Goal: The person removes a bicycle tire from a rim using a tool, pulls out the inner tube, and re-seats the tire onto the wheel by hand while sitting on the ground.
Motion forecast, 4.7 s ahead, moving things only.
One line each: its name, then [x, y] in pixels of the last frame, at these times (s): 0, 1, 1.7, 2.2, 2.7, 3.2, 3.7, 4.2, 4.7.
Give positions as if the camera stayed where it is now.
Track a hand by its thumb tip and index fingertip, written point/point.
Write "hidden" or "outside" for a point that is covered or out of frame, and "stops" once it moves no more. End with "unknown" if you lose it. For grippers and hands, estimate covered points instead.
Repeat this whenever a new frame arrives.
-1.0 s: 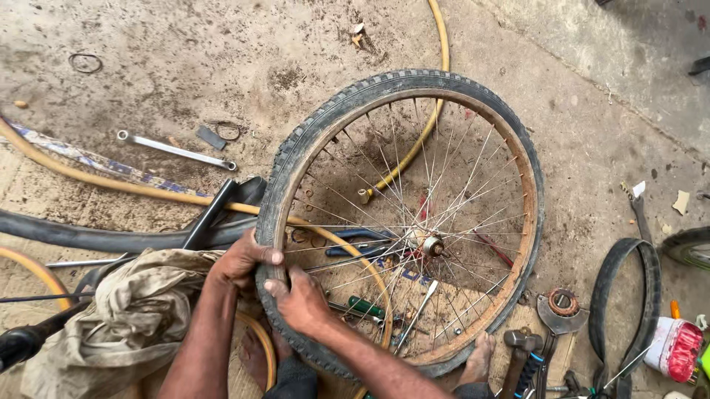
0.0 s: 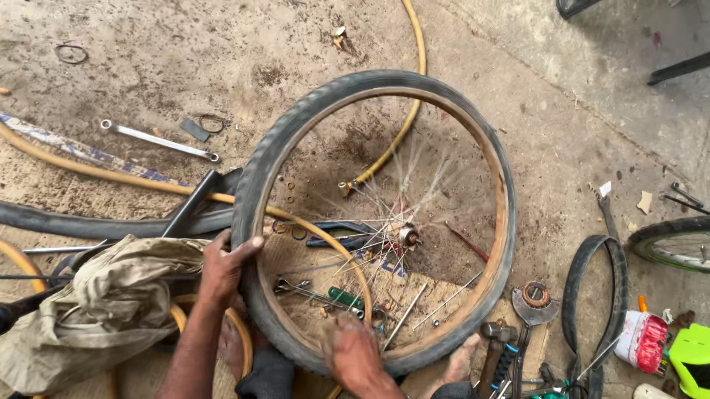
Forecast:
bicycle wheel with tire: [375, 224] [372, 218] [358, 215] [368, 237] [369, 239] [369, 218] [369, 214] [374, 217] [371, 203]
metal tire lever: hidden hidden outside outside [282, 311] [291, 284] [292, 287] [294, 291] [360, 385]
left hand: [258, 240]/[253, 229] [267, 233]/[238, 218] [253, 263]/[213, 243] [242, 276]/[233, 273] [229, 254]/[254, 263] [252, 251]/[271, 252] [252, 248]/[281, 251] [271, 256]/[275, 255] [278, 248]/[266, 236]
right hand: [318, 336]/[320, 324] [271, 261]/[271, 263] outside outside [286, 323]/[289, 307] [293, 300]/[291, 291] [295, 299]/[290, 289] [304, 307]/[300, 298] outside/[366, 380]

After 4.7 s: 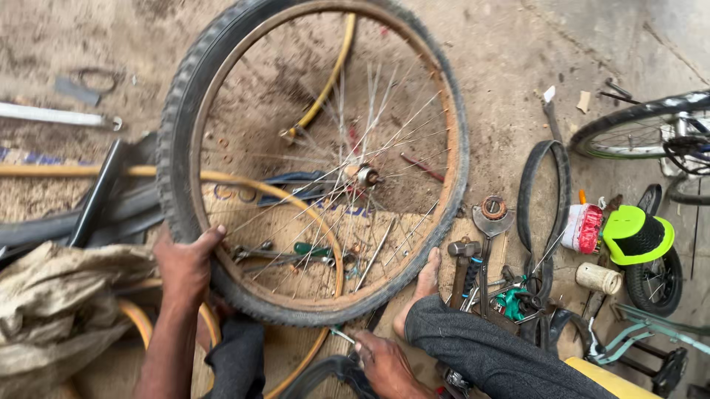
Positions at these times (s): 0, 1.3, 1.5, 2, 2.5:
bicycle wheel with tire: [314, 155] [315, 176] [309, 169] [313, 170] [300, 179]
metal tire lever: [346, 338] [372, 334] [374, 331] [368, 332] hidden
left hand: [219, 228]/[203, 218] [208, 245]/[191, 241] [207, 246]/[183, 243] [207, 250]/[183, 247] [191, 271]/[169, 266]
right hand: [361, 349]/[351, 332] [384, 343]/[376, 333] [387, 343]/[379, 331] [380, 347]/[373, 336] [367, 360]/[355, 347]

